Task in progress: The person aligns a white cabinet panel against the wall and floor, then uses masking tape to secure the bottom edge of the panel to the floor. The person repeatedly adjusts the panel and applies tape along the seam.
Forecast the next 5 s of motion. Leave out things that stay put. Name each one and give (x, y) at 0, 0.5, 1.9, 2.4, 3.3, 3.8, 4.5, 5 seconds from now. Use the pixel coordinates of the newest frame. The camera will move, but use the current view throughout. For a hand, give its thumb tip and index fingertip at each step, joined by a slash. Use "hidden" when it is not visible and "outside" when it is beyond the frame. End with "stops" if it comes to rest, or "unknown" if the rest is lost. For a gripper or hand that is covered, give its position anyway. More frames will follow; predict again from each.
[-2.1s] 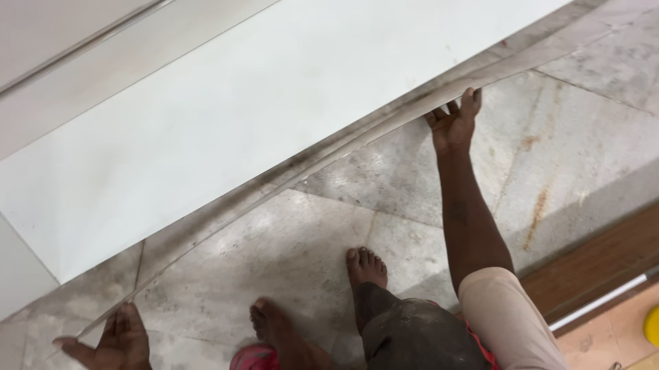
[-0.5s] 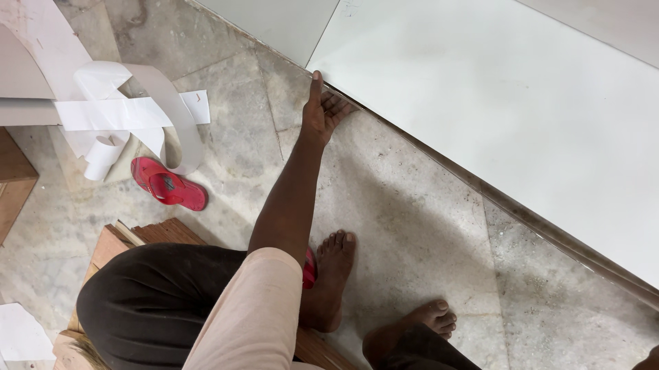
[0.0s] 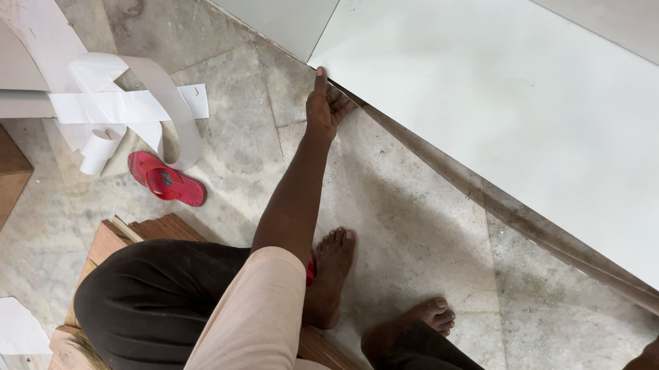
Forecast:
long laminate strip with gold printed film: (492, 206) (503, 198) (528, 209) (503, 194) (440, 152) stops
left hand: (319, 68)/(340, 80) (314, 64)/(339, 75) (448, 147)/(445, 148) (431, 135)/(423, 131) (342, 76)/(323, 70) (338, 74)/(315, 66) (341, 74)/(311, 63) (340, 74)/(309, 64)

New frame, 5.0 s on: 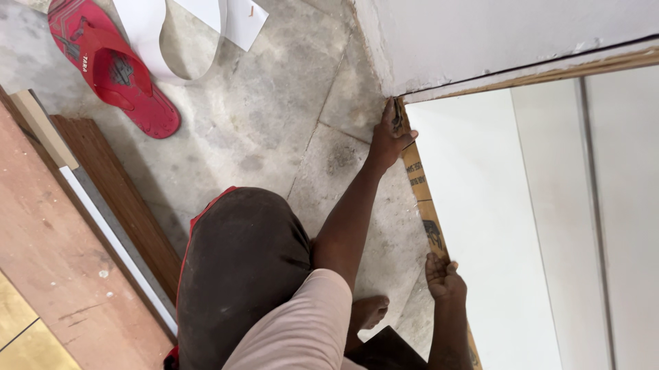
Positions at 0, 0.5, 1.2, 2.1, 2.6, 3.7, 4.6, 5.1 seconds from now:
left hand: (418, 134)/(388, 98) (419, 132)/(392, 101) (418, 132)/(392, 105) (418, 132)/(390, 100) (418, 131)/(392, 98) (398, 126)/(387, 102) (399, 129)/(380, 100) (423, 152)/(401, 133)

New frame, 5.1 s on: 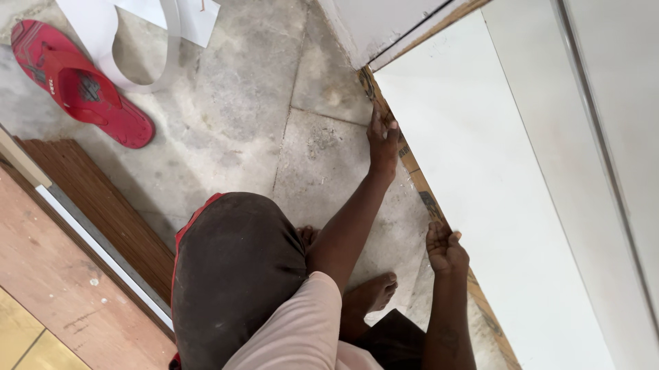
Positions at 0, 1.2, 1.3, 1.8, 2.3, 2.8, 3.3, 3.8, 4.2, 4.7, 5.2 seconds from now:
long laminate strip with gold printed film: (430, 206) (457, 231) (454, 231) (439, 217) (437, 211) (438, 209) (437, 208) (438, 209) (441, 216) (442, 219) (445, 225)
left hand: (398, 120)/(378, 105) (432, 132)/(406, 129) (436, 142)/(410, 146) (396, 124)/(375, 116) (398, 114)/(364, 94) (396, 110)/(363, 79) (385, 107)/(355, 74) (382, 98)/(361, 70) (398, 109)/(369, 99) (401, 127)/(381, 116) (398, 125)/(376, 114)
right hand: (459, 234)/(442, 223) (453, 212)/(446, 201) (467, 233)/(460, 222) (463, 239)/(453, 230) (463, 239)/(449, 231) (461, 240)/(451, 230) (465, 239)/(452, 229) (462, 239)/(448, 230) (451, 210)/(434, 193) (421, 162)/(410, 158) (433, 181)/(426, 177)

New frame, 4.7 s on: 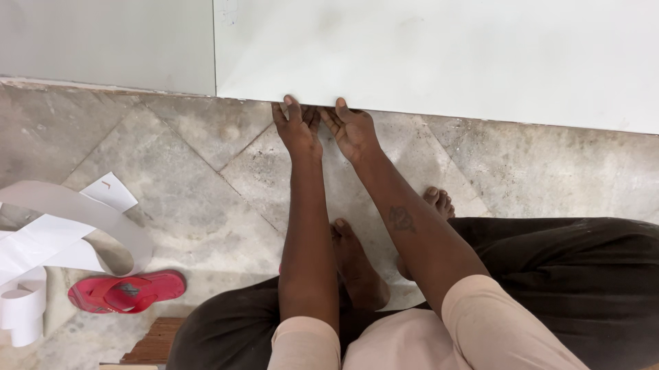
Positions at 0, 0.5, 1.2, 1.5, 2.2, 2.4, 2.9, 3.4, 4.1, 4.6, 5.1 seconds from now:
long laminate strip with gold printed film: (412, 114) (422, 115) (452, 119) (457, 120) (457, 119) (452, 118) (471, 122) (469, 127) (524, 126) (549, 129) (561, 129)
left hand: (288, 95)/(277, 96) (287, 94)/(274, 98) (283, 97)/(269, 97) (285, 96)/(272, 91) (281, 102)/(297, 106) (279, 100)/(300, 101) (281, 100)/(305, 100) (301, 113)/(321, 103) (496, 113)/(528, 108) (490, 114)/(528, 119) (486, 119)/(521, 116)
right hand: (336, 98)/(331, 100) (365, 98)/(362, 96) (499, 103)/(486, 105) (505, 103)/(483, 109) (458, 93)/(436, 101) (429, 87)/(412, 92) (517, 95)/(499, 97) (516, 104)/(509, 107) (531, 109)/(533, 126) (559, 109)/(556, 125) (626, 115)/(602, 137)

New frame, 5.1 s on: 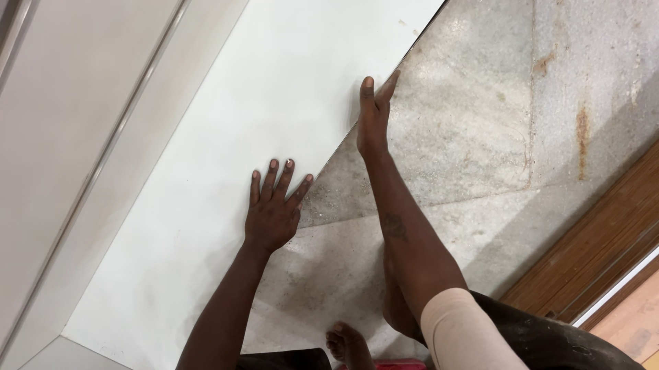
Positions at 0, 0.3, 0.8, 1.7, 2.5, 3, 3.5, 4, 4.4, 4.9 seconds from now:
long laminate strip with gold printed film: (355, 125) (360, 124) (369, 109) (355, 131) (302, 199) (286, 225) (269, 252) (261, 274) (273, 234) (284, 220)
left hand: (296, 205)/(310, 177) (297, 204)/(311, 178) (297, 205)/(311, 177) (297, 205)/(297, 169) (269, 245)/(244, 209) (226, 326)/(212, 339) (203, 327)/(199, 325) (193, 348)/(182, 353) (191, 333)/(182, 338) (205, 319)/(198, 320)
right hand: (367, 80)/(398, 74) (348, 102)/(382, 93) (410, 25)/(427, 17) (357, 85)/(396, 73) (269, 200)/(263, 200) (238, 306)/(243, 304) (224, 323)/(207, 314) (226, 304)/(196, 308) stops

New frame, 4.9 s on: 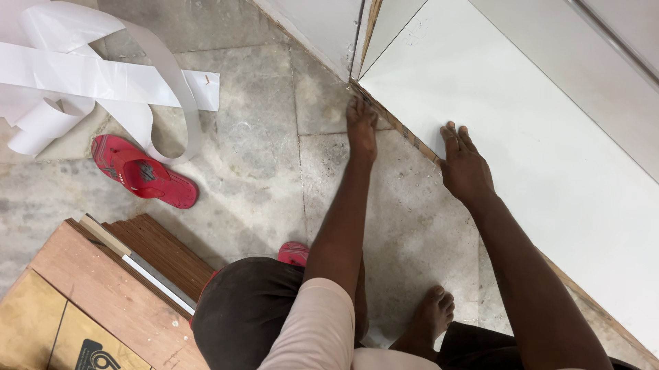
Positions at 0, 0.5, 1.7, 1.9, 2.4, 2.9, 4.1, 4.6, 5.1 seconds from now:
long laminate strip with gold printed film: (510, 228) (494, 221) (437, 166) (438, 167) (433, 167) (434, 170) (446, 169) (442, 164) hidden
left hand: (374, 111)/(357, 95) (403, 125)/(376, 105) (377, 105)/(353, 81) (376, 107)/(353, 80) (375, 108)/(353, 77) (381, 107)/(354, 77) (371, 101)/(349, 88) (417, 143)/(393, 126) (467, 157)/(462, 172)
right hand: (444, 161)/(446, 130) (446, 162)/(446, 132) (446, 161)/(446, 131) (446, 160)/(446, 130) (446, 160)/(447, 130) (445, 160)/(446, 130) (445, 160)/(447, 129) (444, 158)/(445, 127) (512, 124)/(504, 135)

